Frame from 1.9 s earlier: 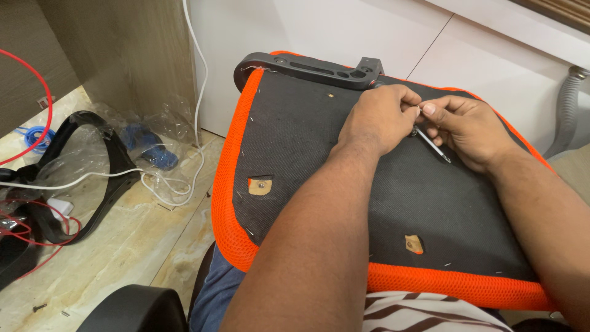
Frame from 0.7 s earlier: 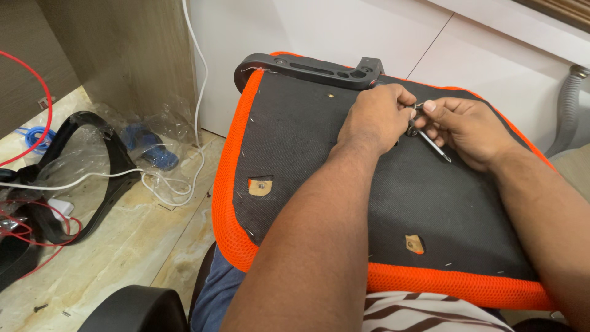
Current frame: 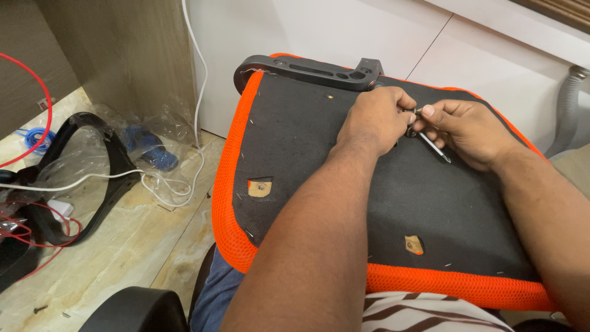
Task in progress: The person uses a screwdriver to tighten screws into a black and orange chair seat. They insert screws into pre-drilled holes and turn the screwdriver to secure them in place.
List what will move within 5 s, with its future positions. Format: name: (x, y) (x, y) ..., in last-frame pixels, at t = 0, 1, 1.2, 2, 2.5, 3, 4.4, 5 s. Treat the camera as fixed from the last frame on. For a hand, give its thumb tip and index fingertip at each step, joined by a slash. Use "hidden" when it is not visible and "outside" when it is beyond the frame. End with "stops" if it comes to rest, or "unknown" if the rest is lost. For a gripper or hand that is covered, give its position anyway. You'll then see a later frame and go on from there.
right hand: (426, 109)/(420, 122) (425, 112)/(417, 112) (431, 105)/(413, 112) (429, 110)/(424, 104) (431, 108)/(418, 103) (420, 101)/(407, 112) (421, 105)/(411, 111) (427, 105)/(412, 102)

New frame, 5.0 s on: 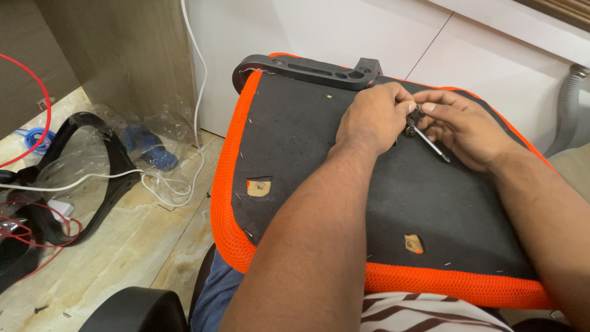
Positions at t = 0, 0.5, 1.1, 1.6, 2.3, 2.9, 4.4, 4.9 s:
right hand: (427, 104)/(412, 101) (424, 116)/(417, 107) (419, 108)/(408, 112) (422, 117)/(416, 107) (422, 122)/(417, 107) (416, 112)/(407, 113) (415, 116)/(409, 111) (418, 118)/(417, 105)

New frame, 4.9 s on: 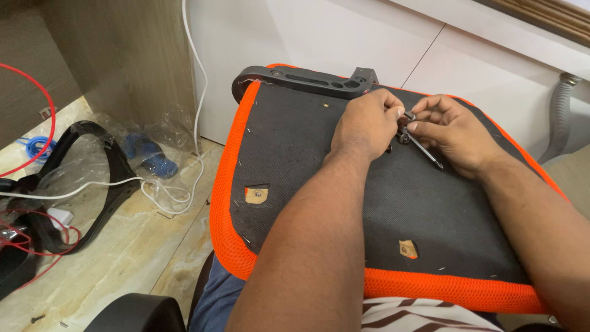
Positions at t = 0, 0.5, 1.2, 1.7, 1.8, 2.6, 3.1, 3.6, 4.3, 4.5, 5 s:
left hand: (398, 108)/(398, 117) (399, 108)/(399, 117) (398, 107)/(398, 113) (397, 108)/(397, 115) (397, 107)/(399, 114) (411, 146)/(394, 117) (406, 139)/(392, 115) (404, 137)/(394, 118) (403, 132)/(393, 116) stops
right hand: (412, 124)/(412, 111) (411, 111)/(401, 110) (411, 111)/(402, 117) (414, 121)/(411, 113) (416, 119)/(407, 112) (438, 117)/(437, 114) (426, 119)/(430, 113) (434, 111)/(433, 112) (431, 114)/(430, 107) (431, 116)/(438, 113) (433, 117)/(430, 113)

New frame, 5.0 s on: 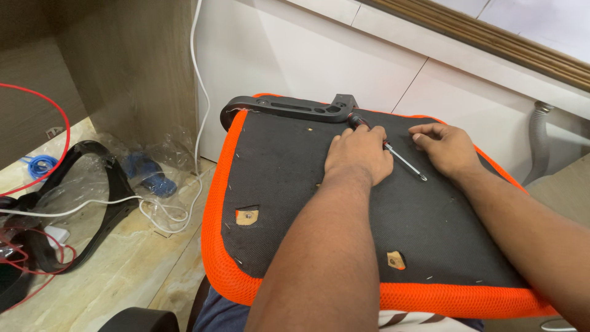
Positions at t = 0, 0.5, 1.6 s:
right hand: (416, 138)/(414, 134) (414, 140)/(430, 129) (415, 138)/(415, 127)

